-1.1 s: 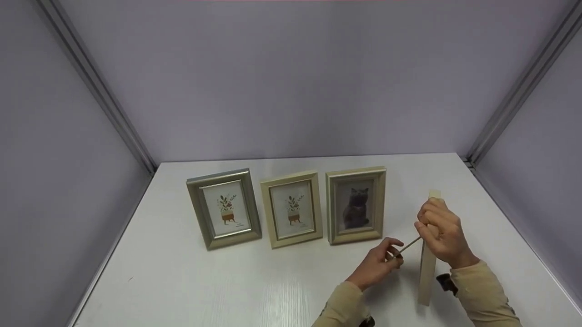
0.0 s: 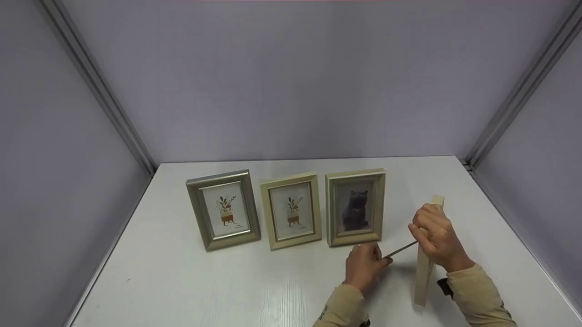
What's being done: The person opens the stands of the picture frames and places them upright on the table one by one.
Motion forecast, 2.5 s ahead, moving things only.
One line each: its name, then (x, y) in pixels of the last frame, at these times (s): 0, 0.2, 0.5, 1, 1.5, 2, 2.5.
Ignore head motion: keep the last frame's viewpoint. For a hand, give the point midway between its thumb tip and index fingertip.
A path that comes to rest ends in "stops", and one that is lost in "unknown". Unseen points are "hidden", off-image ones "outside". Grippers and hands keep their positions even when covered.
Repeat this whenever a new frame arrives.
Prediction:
cream wooden picture frame with fold-out stand: (429, 250) (430, 249) (433, 249) (437, 246) (439, 237) (435, 221) (432, 216)
left hand: (385, 262) (387, 262) (395, 265) (399, 258) (400, 260) (400, 262) (394, 280)
right hand: (414, 230) (411, 231) (406, 232) (408, 225) (410, 208) (407, 190) (404, 184)

